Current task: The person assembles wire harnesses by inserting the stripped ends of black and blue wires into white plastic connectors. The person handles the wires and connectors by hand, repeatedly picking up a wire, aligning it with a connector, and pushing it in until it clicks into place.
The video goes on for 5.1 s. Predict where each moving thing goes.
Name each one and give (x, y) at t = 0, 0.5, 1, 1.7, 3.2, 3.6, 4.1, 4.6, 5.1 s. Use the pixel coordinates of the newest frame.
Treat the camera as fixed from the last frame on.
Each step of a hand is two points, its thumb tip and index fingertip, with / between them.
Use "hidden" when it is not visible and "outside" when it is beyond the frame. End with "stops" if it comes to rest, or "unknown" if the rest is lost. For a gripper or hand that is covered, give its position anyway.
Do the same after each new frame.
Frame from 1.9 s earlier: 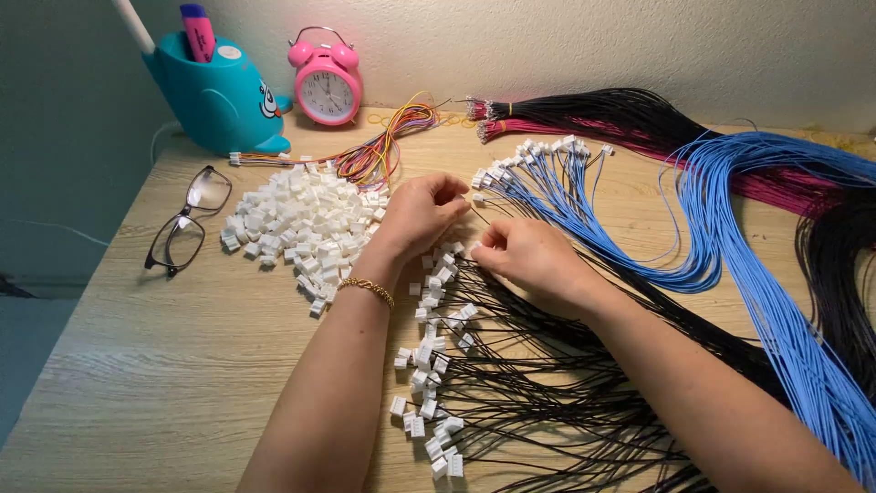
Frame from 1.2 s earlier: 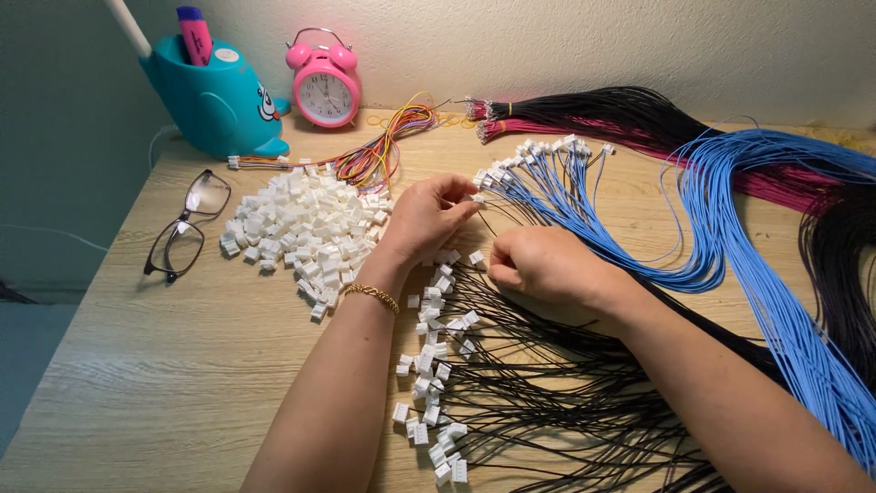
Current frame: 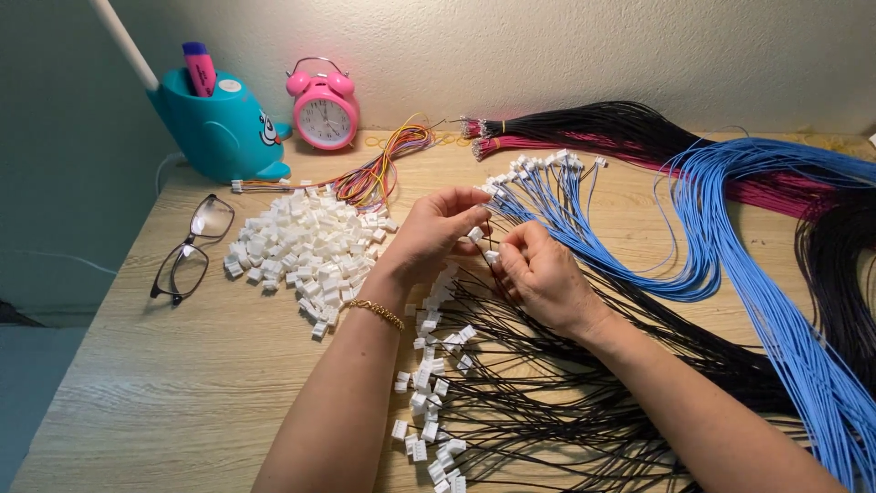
few blue wire strands: hidden hidden hidden hidden hidden hidden outside (870, 349) (478, 192)
left hand: (493, 211)/(490, 199) (478, 214)/(477, 202) (476, 217)/(477, 204) (481, 219)/(477, 208) (473, 221)/(473, 210) (476, 220)/(476, 212) (473, 221)/(476, 211) (472, 221)/(473, 211) (470, 219)/(474, 204)
right hand: (502, 247)/(499, 252) (498, 253)/(503, 258) (510, 266)/(510, 256) outside outside outside/(875, 386) outside outside/(833, 311) (483, 201)/(475, 206)

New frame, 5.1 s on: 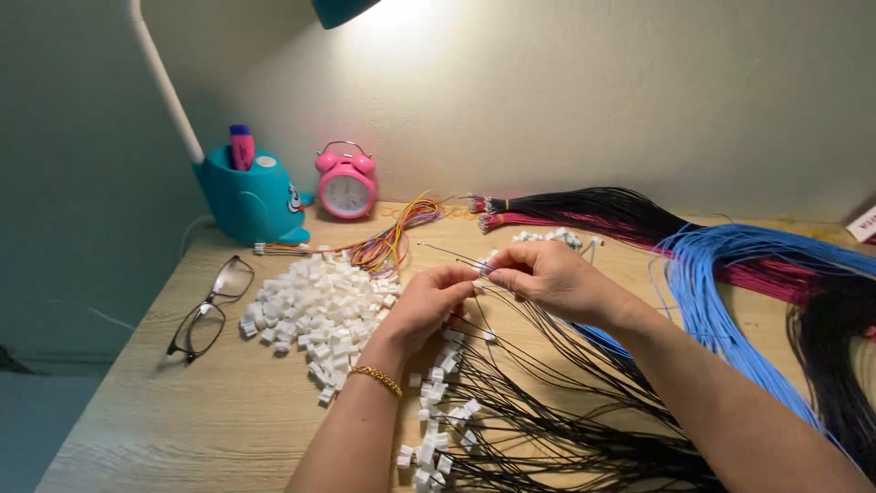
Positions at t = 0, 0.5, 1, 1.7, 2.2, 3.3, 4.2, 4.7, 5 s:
few blue wire strands: (486, 268) (502, 277) (495, 278) (485, 280) (489, 273) (488, 277) (482, 282) stops
right hand: (490, 277)/(483, 281) (510, 282)/(506, 289) (500, 282)/(501, 288) (490, 286)/(486, 286) (494, 276)/(492, 283) (492, 282)/(496, 290) (488, 285)/(491, 289) (488, 286)/(490, 289) (484, 291)/(487, 292)

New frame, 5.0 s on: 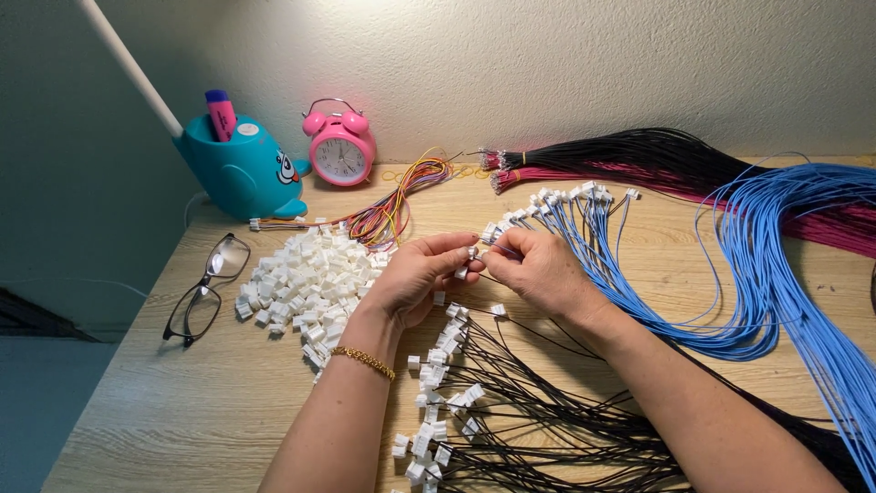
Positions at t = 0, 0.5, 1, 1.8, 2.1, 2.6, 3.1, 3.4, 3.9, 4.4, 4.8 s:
black wire with white connector: (498, 310) (498, 310) (498, 310) (498, 310) (498, 310) (498, 310) (498, 310) (498, 310) (493, 313) (506, 266) (509, 268)
few blue wire strands: (483, 253) (482, 252) (498, 238) (498, 240) (492, 249) (491, 249) (484, 251) (534, 214) hidden hidden hidden
left hand: (468, 252)/(475, 237) (469, 251)/(474, 238) (469, 252)/(468, 231) (472, 247)/(477, 238) (472, 246)/(477, 240) (474, 244)/(477, 240) (476, 246)/(481, 240) (471, 237)/(471, 234) (463, 231)/(468, 229) (480, 240)/(488, 242) (487, 259)/(496, 254)
right hand: (488, 262)/(492, 263) (485, 258)/(490, 260) (508, 234)/(497, 229) (507, 233)/(504, 247) (497, 254)/(499, 265) (494, 255)/(502, 268) (486, 253)/(490, 262) (541, 217)/(539, 209) (499, 307)/(505, 314) (549, 282)/(556, 280) (549, 291)/(555, 299)

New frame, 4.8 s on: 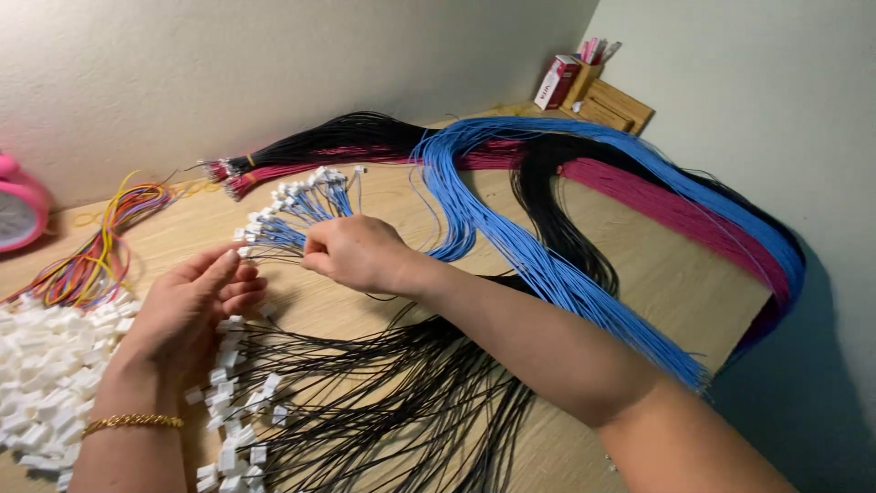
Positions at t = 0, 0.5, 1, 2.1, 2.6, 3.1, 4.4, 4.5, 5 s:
black wire with white connector: (263, 256) (248, 259) (242, 259) (256, 262) (245, 254) (231, 238) (249, 253) stops
few blue wire strands: hidden hidden (586, 347) (508, 261) (286, 201) (267, 247) (262, 230) (264, 224) (272, 217)
left hand: (235, 255)/(245, 248) (228, 254)/(233, 264) (222, 253)/(224, 265) (227, 256)/(234, 267) (225, 257)/(219, 238) (219, 237)/(218, 223) (221, 237)/(226, 224) stops
right hand: (303, 258)/(313, 264) (589, 305)/(572, 303) (592, 359)/(594, 364) (515, 277)/(490, 276) (295, 204)/(302, 221) (279, 252)/(283, 265) (265, 231)/(268, 247) (264, 232)/(267, 240) (258, 232)/(264, 236)

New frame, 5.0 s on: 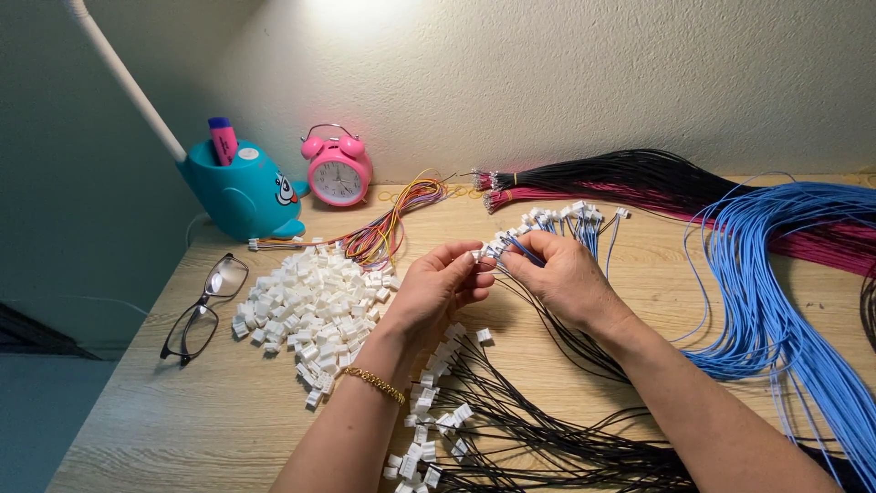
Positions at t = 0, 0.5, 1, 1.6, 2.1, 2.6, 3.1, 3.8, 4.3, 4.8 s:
black wire with white connector: (483, 336) (483, 336) (483, 336) (483, 336) (483, 336) (483, 336) (483, 336) (484, 317) (493, 327) (492, 293)
few blue wire strands: (521, 249) (525, 255) (520, 257) (520, 251) (518, 252) (514, 254) (518, 241) (517, 267) (516, 269) (523, 266)
left hand: (472, 256)/(481, 245) (480, 263)/(485, 252) (480, 263)/(484, 254) (473, 260)/(479, 252) (477, 262)/(482, 253) (481, 264)/(486, 256) (480, 261)/(481, 253) (487, 333)/(485, 311) (489, 336)/(487, 325) (499, 307)/(497, 285)
right hand: (503, 260)/(507, 264) (510, 267)/(518, 275) (505, 265)/(514, 274) (512, 260)/(517, 266) (505, 263)/(515, 270) (498, 266)/(508, 271) (510, 243)/(507, 247) (515, 276)/(517, 274) (509, 283)/(512, 282) (524, 279)/(528, 284)

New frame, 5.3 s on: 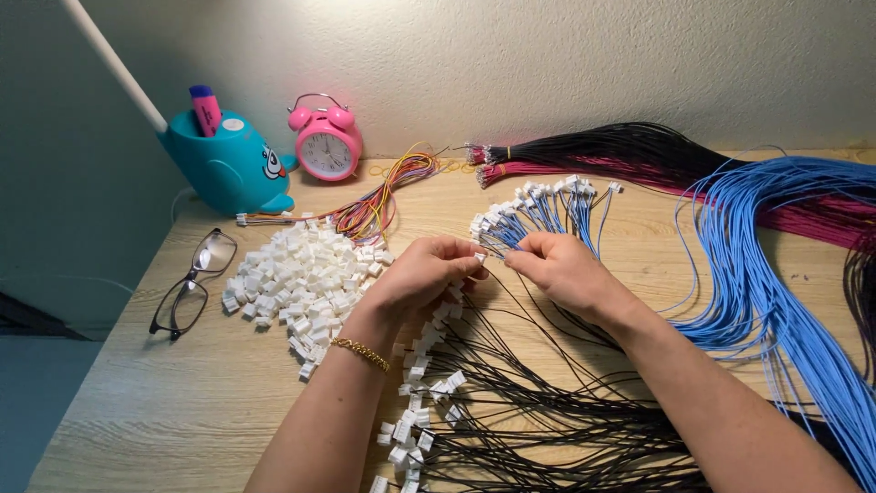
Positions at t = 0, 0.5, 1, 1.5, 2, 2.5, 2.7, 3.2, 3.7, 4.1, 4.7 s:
black wire with white connector: (482, 260) (483, 263) (485, 259) (488, 262) (489, 264) (491, 265) (491, 265) (476, 269) (496, 253) (507, 262) (482, 278)
few blue wire strands: (509, 248) (510, 255) (507, 264) (507, 280) (504, 282) (506, 284) (507, 283) (520, 256) (518, 257) (513, 271) (493, 283)
left hand: (479, 264)/(483, 257) (479, 267)/(485, 258) (483, 264)/(488, 251) (485, 268)/(490, 252) (490, 272)/(495, 257) (491, 271)/(496, 258) (488, 271)/(493, 258) (474, 277)/(477, 269) (500, 259)/(501, 245) (499, 270)/(495, 263) (494, 296)/(480, 269)
right hand: (507, 259)/(514, 269) (514, 263)/(517, 280) (502, 278)/(508, 291) (486, 309)/(496, 301) (484, 304)/(489, 296) (477, 310)/(474, 290) (479, 318)/(471, 285) (502, 278)/(504, 255) (502, 273)/(501, 258) (496, 287)/(491, 272) (480, 298)/(481, 299)

